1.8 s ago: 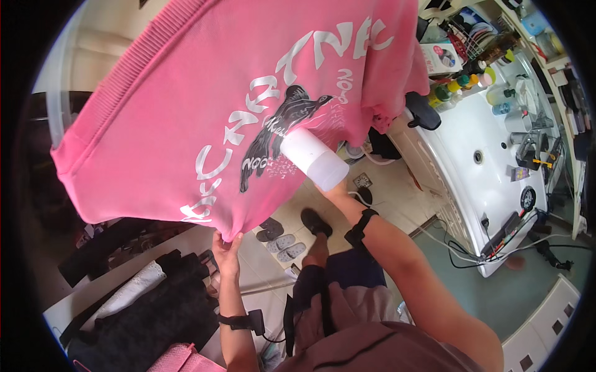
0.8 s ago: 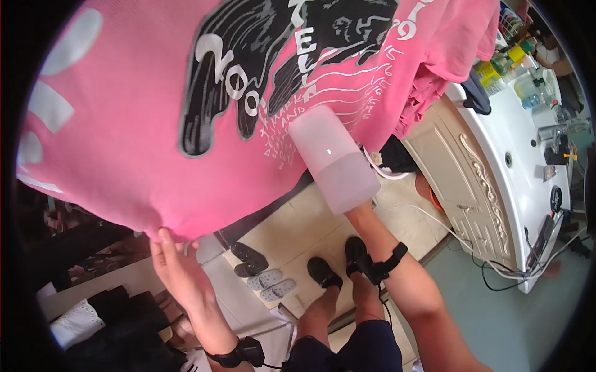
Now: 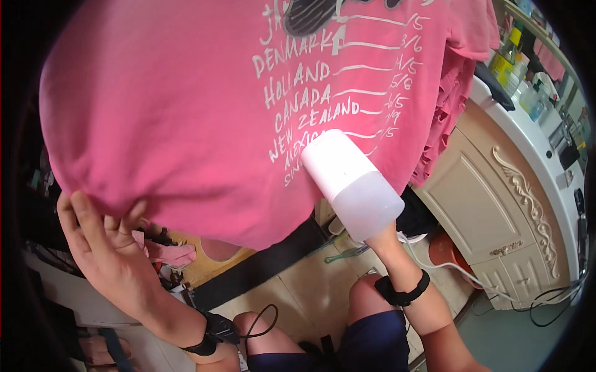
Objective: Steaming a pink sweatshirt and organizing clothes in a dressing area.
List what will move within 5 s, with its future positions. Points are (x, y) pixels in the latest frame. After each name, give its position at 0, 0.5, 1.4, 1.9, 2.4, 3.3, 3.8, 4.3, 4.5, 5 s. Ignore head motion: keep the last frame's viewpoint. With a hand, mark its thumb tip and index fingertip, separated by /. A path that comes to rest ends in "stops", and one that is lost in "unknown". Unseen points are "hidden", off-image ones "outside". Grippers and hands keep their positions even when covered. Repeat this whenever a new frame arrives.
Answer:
pink printed sweatshirt: (247, 107) (257, 111) (284, 149) (266, 182) (247, 186) (269, 99) (297, 166) (280, 169) (278, 164) (275, 158)
white handheld garment steamer: (352, 184) (342, 190) (333, 216) (342, 215) (334, 212) (318, 205) (309, 236) (339, 214) (375, 183) (369, 175)
left hand: (81, 193)/(77, 172) (123, 199)/(119, 181) (158, 198)/(143, 190) (186, 227)/(168, 205) (225, 251)/(222, 242) (240, 266)/(234, 259) (237, 268)/(229, 261) (207, 280)/(204, 270) (197, 278)/(194, 268) (191, 279)/(188, 270)
right hand: (347, 208)/(353, 195) (349, 201)/(362, 199) (337, 220)/(349, 217) (322, 233)/(327, 218) (306, 242)/(308, 235) (289, 238)/(288, 239) (300, 258)/(297, 252) (324, 238)/(325, 228) (350, 204)/(353, 202) (337, 208)/(339, 195)

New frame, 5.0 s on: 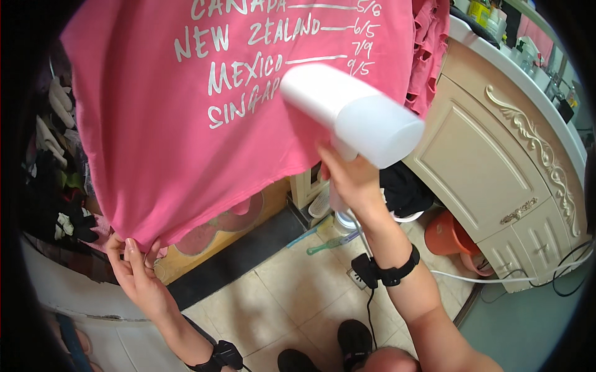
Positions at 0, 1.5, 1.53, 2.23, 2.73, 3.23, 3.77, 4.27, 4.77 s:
pink printed sweatshirt: (237, 93) (243, 77) (243, 74) (260, 57) (256, 61) (249, 58) (251, 48) (258, 41) (244, 60)
white handheld garment steamer: (352, 116) (410, 66) (408, 70) (409, 58) (407, 74) (407, 83) (437, 22) outside (424, 51)
left hand: (127, 240)/(127, 231) (113, 241)/(113, 231) (114, 241)/(113, 231) (120, 238)/(121, 229) (125, 241)/(123, 229) (133, 230)/(133, 234) (128, 230)/(129, 235) stops
right hand: (316, 159)/(317, 145) (391, 94)/(393, 94) (391, 103)/(393, 99) (393, 80)/(397, 84) (386, 100)/(390, 99) (387, 110)/(393, 104) (412, 52)/(414, 53) (402, 8)/(408, 19) (403, 77)/(408, 77)

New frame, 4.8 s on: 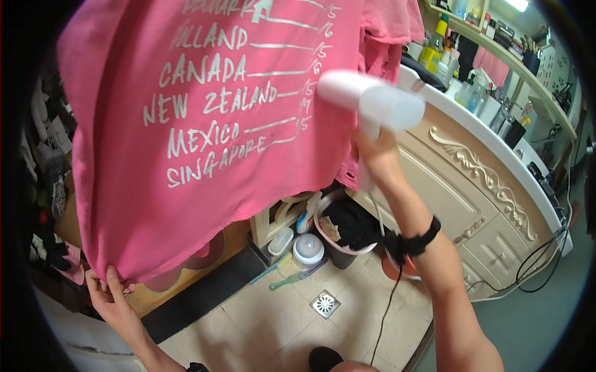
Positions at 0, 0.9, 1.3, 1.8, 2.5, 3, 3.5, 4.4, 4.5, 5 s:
pink printed sweatshirt: (210, 112) (210, 134) (203, 140) (207, 136) (209, 129) (205, 133) (205, 144) (190, 175) (188, 177) (195, 173)
white handheld garment steamer: (371, 102) (356, 174) (360, 157) (376, 136) (364, 132) (354, 113) (357, 162) (279, 215) (288, 205) (273, 222)
left hand: (108, 269)/(110, 271) (98, 269)/(101, 268) (97, 272)/(100, 270) (96, 273)/(99, 270) (95, 271)/(99, 267) (95, 273)/(99, 269) (97, 275)/(100, 271) (102, 274)/(105, 271) stops
right hand: (350, 128)/(354, 127) (332, 192)/(339, 185) (335, 177)/(339, 177) (348, 156)/(352, 159) (339, 152)/(341, 160) (327, 136)/(333, 143) (330, 179)/(336, 179) (265, 239)/(267, 231) (259, 235)/(263, 231) (252, 248)/(253, 237)

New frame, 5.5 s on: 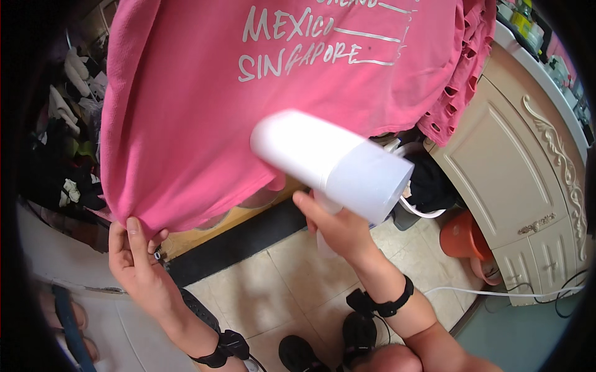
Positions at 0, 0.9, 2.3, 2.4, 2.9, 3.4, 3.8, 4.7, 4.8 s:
pink printed sweatshirt: (261, 88) (261, 97) (253, 88) (252, 90) (245, 90) (252, 92) (253, 84) (286, 56) (288, 55)
white handheld garment steamer: (332, 166) (344, 173) (337, 153) (337, 152) (334, 147) (334, 156) (333, 161) (437, 127) (448, 106)
left hand: (123, 224)/(132, 217) (130, 232)/(145, 222) (117, 236)/(130, 226) (117, 236)/(130, 228) (116, 236)/(131, 230) (113, 236)/(129, 231) (112, 235)/(123, 228) (110, 230)/(119, 220) (110, 228)/(120, 218)
right hand: (297, 193)/(305, 184) (311, 202)/(321, 198) (306, 180)/(312, 169) (307, 180)/(311, 170) (311, 169)/(316, 164) (316, 177)/(321, 169) (308, 189)/(310, 166) (415, 139)/(421, 137) (424, 122)/(431, 118)

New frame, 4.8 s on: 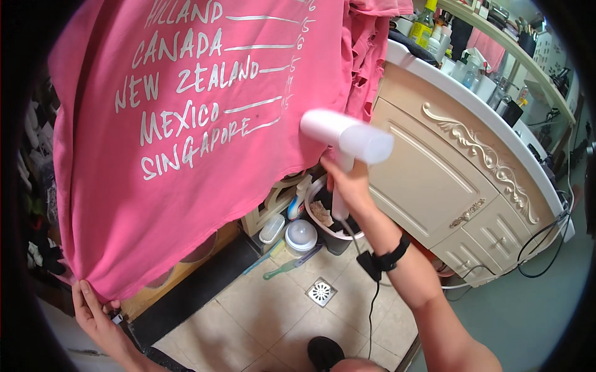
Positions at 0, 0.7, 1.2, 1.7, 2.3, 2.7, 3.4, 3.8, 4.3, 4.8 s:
pink printed sweatshirt: (200, 121) (192, 133) (193, 135) (193, 135) (191, 141) (196, 111) outside hidden hidden outside
white handheld garment steamer: (346, 139) (337, 117) (356, 109) (356, 114) (304, 142) (235, 205) (262, 79) outside (482, 75) hidden
left hand: (81, 283)/(87, 275) (81, 287)/(87, 279) (80, 287)/(86, 280) (83, 288)/(89, 282) (89, 288)/(96, 282) (95, 293)/(104, 289) (170, 264)/(157, 238) (126, 267)/(122, 246) unknown
right hand: (323, 159)/(332, 153) (321, 140)/(325, 141) (332, 133)/(335, 141) (323, 140)/(329, 137) (263, 177)/(272, 180) (214, 246)/(209, 229) (218, 122)/(218, 94) outside (519, 96)/(494, 99) unknown

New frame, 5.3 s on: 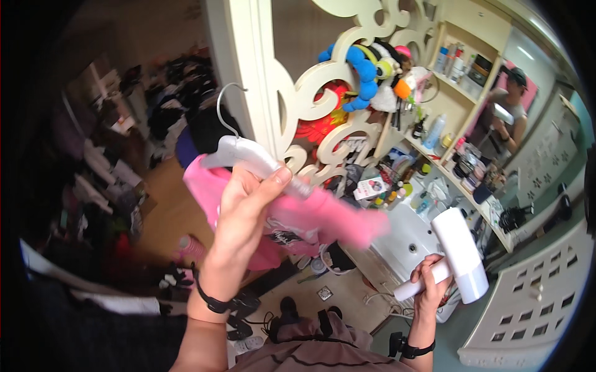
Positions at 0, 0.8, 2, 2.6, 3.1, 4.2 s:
pink printed sweatshirt: (298, 219) (251, 303) (300, 199) (309, 205) (282, 205) (294, 201)
white handheld garment steamer: (457, 258) (373, 157) (453, 199) (416, 189) (347, 231) (302, 242)
translucent white plastic hanger: (244, 153) (262, 214) (294, 101) (281, 120) (284, 118) hidden
left hand: (279, 169)/(276, 154) (280, 260)/(263, 249) (293, 93)/(300, 117) (296, 152)/(275, 131) (260, 261)/(251, 256) (247, 291)/(246, 294)
right hand: (424, 266)/(429, 257) (293, 221)/(314, 184) (417, 203)/(425, 200) (391, 202)/(394, 201) (339, 252)/(338, 244) (296, 252)/(297, 242)

